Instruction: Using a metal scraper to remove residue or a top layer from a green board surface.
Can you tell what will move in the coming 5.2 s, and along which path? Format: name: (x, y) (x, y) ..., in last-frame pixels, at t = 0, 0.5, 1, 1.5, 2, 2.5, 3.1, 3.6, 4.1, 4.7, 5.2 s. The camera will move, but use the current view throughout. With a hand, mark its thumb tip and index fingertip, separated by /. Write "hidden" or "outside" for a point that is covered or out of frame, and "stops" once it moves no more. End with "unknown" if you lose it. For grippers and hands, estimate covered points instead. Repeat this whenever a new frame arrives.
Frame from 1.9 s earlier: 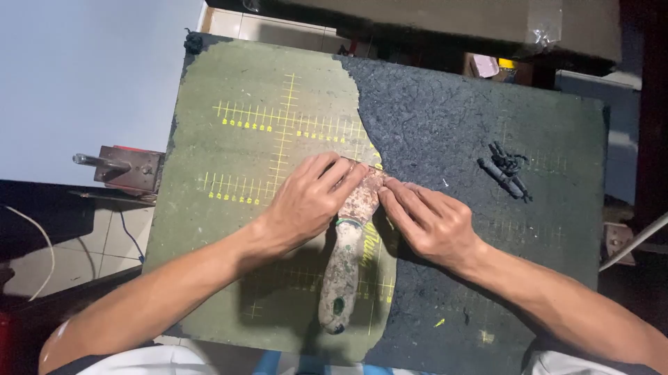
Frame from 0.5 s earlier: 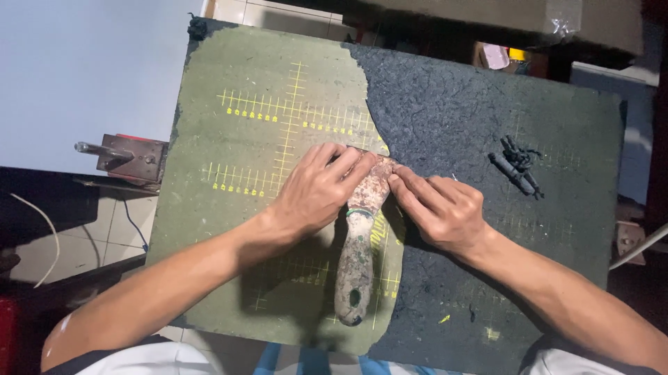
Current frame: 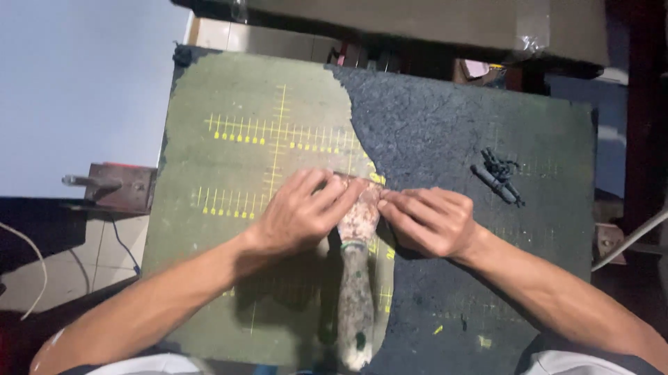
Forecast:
rusty metal scraper with worn pale handle: (355, 262) (357, 253) (353, 246) (355, 240) (361, 251) (360, 244) (362, 235) (368, 254) (364, 244) (373, 230) (366, 238)
left hand: (344, 192)/(358, 185) (346, 187)/(360, 179) (344, 184)/(362, 175) (345, 179)/(359, 170) (348, 187)/(361, 178) (347, 184)/(361, 174) (349, 177)/(363, 168) (347, 190)/(361, 180) (348, 184)/(361, 172) (352, 172)/(364, 164) (348, 179)/(362, 172)
right hand: (387, 211)/(384, 211) (386, 205)/(386, 206) (389, 206)/(383, 200) (390, 201)/(385, 197) (390, 197)/(386, 202) (391, 198)/(386, 197) (395, 189)/(388, 191) (395, 198)/(389, 203) (394, 191)/(388, 197) (395, 182)/(388, 187) (414, 160)/(416, 148)

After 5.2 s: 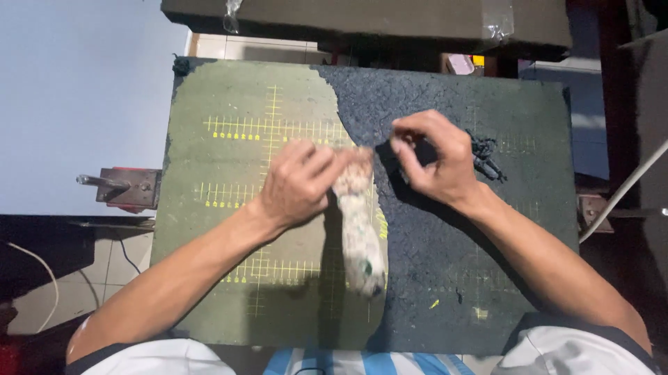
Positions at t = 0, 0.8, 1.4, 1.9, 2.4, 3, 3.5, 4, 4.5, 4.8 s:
rusty metal scraper with worn pale handle: (357, 216) (372, 225) (375, 226) (375, 218) (376, 221) (375, 213) (380, 208) (375, 216) (372, 209) (372, 203)
left hand: (336, 162)/(349, 155) (351, 170)/(361, 163) (349, 170)/(360, 168) (347, 166)/(360, 161) (347, 167)/(358, 164) (351, 163)/(360, 156) (353, 157)/(360, 149) (354, 166)/(361, 157) (351, 158)/(359, 152) (349, 154)/(356, 150)
right hand: (394, 139)/(395, 127) (384, 168)/(383, 172) (386, 171)/(383, 172) (383, 166)/(380, 168) (384, 169)/(383, 172) (386, 163)/(384, 168) (385, 149)/(387, 160) (382, 156)/(383, 168) (381, 156)/(379, 163) (383, 153)/(382, 161)

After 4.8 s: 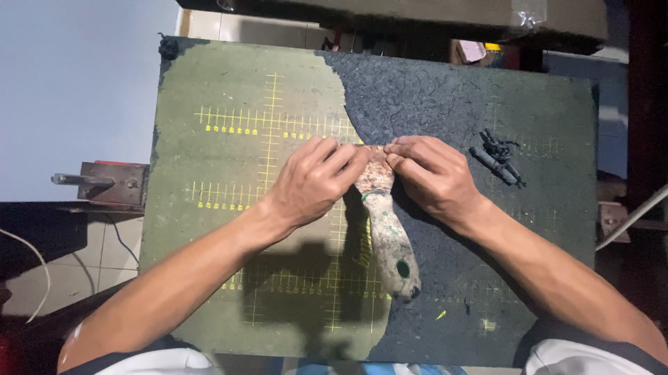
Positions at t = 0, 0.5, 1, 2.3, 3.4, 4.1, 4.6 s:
rusty metal scraper with worn pale handle: (381, 214) (388, 231) (373, 220) (379, 218) (383, 201) (394, 73) (384, 208)
left hand: (357, 158)/(365, 153) (364, 174)/(370, 165) (358, 160)/(366, 154) (358, 165)/(367, 157) (357, 153)/(363, 149) (362, 133)/(357, 130) (363, 157)/(358, 155)
right hand: (395, 159)/(393, 167) (397, 166)/(396, 176) (392, 167)/(389, 172) (397, 160)/(395, 171) (397, 156)/(392, 158) (396, 127)/(396, 131) (394, 155)/(392, 160)

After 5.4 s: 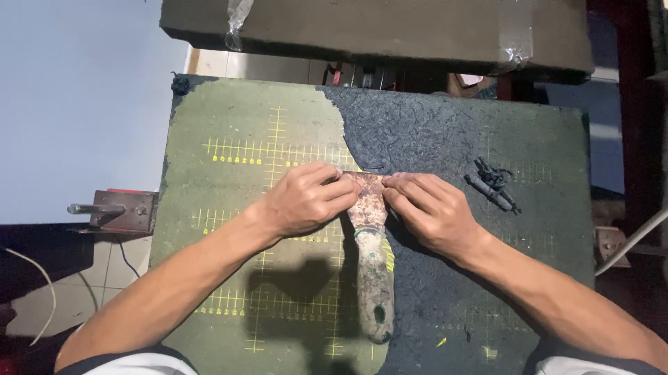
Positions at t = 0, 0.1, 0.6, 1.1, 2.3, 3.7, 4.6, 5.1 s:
rusty metal scraper with worn pale handle: (371, 250) (371, 246) (369, 244) (378, 228) (372, 249) (370, 245) (362, 239) (375, 235)
left hand: (355, 194)/(350, 195) (355, 193)/(350, 196) (354, 184)/(352, 190) (358, 181)/(351, 185) (356, 192)/(361, 186) (355, 186)/(357, 183) (353, 184)/(355, 183) (356, 181)/(359, 178)
right hand: (394, 195)/(387, 197) (390, 195)/(384, 195) (387, 193)/(386, 191) (399, 179)/(392, 185) (399, 187)/(390, 193) (390, 198)/(387, 191) (388, 195)/(384, 187) (399, 184)/(390, 188)

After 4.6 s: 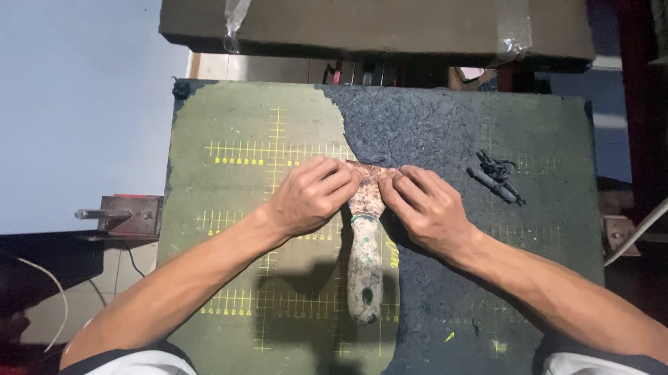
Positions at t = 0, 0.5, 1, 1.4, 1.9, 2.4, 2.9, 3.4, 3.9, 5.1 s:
rusty metal scraper with worn pale handle: (365, 235) (378, 231) (347, 236) (349, 243) (354, 241) (345, 235) (352, 233) (355, 219) (363, 209) (351, 245)
left hand: (354, 180)/(356, 179) (357, 178)/(360, 175) (351, 177)/(353, 176) (345, 182)/(340, 187) (345, 182)/(336, 188) (346, 181)/(340, 184) (347, 173)/(346, 179) (348, 160)/(343, 173) (338, 156)/(347, 157) (349, 185)/(357, 178)
right hand: (389, 190)/(385, 183) (399, 179)/(391, 184) (389, 185)/(378, 184) (385, 186)/(385, 190) (386, 184)/(385, 189) (385, 190)/(382, 186) (384, 183)/(381, 180) (387, 175)/(382, 176) (390, 152)/(384, 158) (385, 187)/(384, 185)

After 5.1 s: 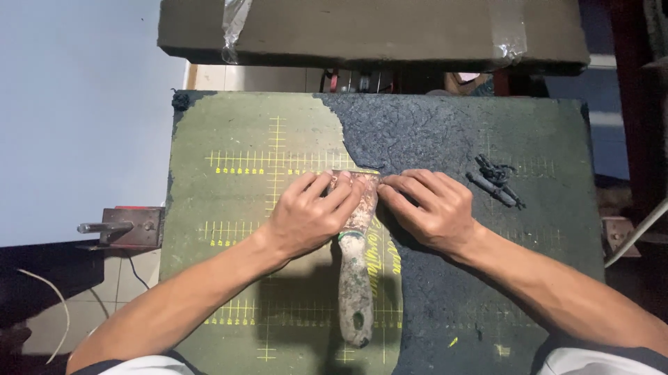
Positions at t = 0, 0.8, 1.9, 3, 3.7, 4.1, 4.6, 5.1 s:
rusty metal scraper with worn pale handle: (353, 252) (352, 240) (363, 208) (370, 242) (359, 238) (361, 229) (378, 135) (358, 241)
left hand: (350, 192)/(358, 185) (346, 181)/(356, 176) (356, 162)/(357, 166) (351, 188)/(349, 189) (356, 182)/(348, 184) (354, 175)/(352, 178) (343, 161)/(347, 161) (354, 180)/(351, 185)
right hand: (386, 194)/(384, 193) (385, 193)/(383, 189) (387, 167)/(382, 174) (384, 187)/(383, 192) (386, 184)/(386, 188) (386, 179)/(387, 182) (388, 158)/(385, 161) (389, 188)/(384, 193)

